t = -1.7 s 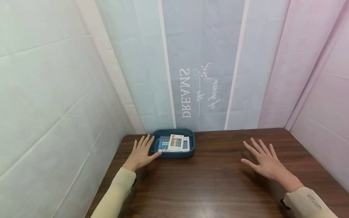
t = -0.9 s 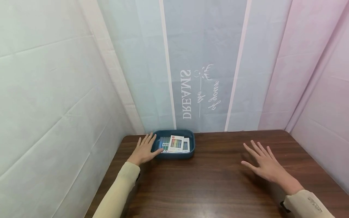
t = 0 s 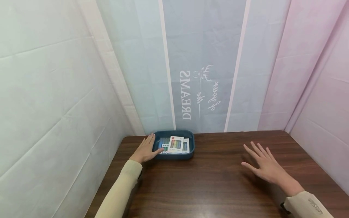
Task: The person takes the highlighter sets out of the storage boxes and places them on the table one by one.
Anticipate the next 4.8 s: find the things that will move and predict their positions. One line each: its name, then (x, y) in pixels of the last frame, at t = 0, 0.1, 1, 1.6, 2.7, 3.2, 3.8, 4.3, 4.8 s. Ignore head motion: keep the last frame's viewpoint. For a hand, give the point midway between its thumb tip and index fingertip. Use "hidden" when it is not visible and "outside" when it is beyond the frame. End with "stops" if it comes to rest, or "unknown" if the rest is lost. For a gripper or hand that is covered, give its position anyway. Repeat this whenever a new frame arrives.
teal plastic storage box: (173, 145) (173, 145) (175, 146) (183, 149) (193, 151) (198, 152) (201, 152) stops
white highlighter set box: (176, 145) (176, 145) (178, 145) (184, 148) (194, 151) (199, 152) (202, 152) stops
white highlighter set box: (184, 146) (184, 146) (186, 147) (193, 150) (203, 152) (208, 153) (210, 153) stops
left hand: (160, 143) (160, 143) (163, 146) (169, 149) (180, 151) (184, 152) (187, 152) stops
right hand: (248, 156) (248, 156) (247, 156) (246, 158) (244, 158) (244, 158) (244, 156) (242, 156) (238, 153)

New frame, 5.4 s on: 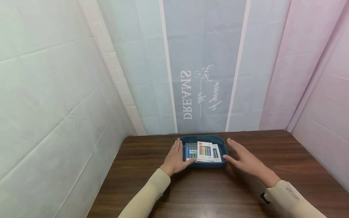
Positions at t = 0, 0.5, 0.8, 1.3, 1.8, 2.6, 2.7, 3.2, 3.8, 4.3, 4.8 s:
right hand: (229, 150) (223, 148) (220, 148) (215, 149) (215, 153) stops

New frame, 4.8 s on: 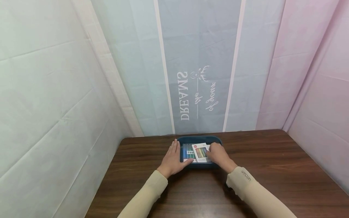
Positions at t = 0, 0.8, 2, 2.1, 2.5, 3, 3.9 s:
white highlighter set box: (201, 153) (201, 152) (200, 148) (201, 148) (203, 145) (203, 144) (207, 144)
right hand: (211, 156) (210, 151) (209, 148) (209, 147) (212, 144) (213, 144) (217, 144)

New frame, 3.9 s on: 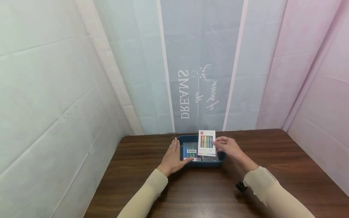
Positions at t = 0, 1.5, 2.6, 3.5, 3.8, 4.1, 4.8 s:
white highlighter set box: (207, 143) (209, 153) (204, 170) (199, 183) (196, 186) (193, 189) (188, 193)
right hand: (217, 143) (220, 153) (215, 168) (209, 183) (207, 185) (204, 188) (198, 193)

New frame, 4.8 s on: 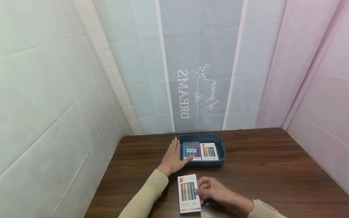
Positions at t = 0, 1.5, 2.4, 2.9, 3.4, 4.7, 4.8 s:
white highlighter set box: (189, 193) (184, 195) (183, 194) (183, 197) (183, 198) stops
right hand: (199, 193) (194, 194) (194, 194) (194, 198) (195, 200) (194, 196) (195, 194)

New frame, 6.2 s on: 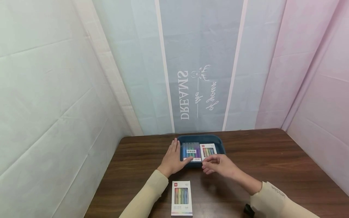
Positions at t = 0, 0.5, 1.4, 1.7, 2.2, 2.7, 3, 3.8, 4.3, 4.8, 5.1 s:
right hand: (207, 165) (209, 155) (212, 149) (212, 148) (212, 149) (212, 149) (212, 149) (211, 156) (211, 155) (210, 153) (213, 151)

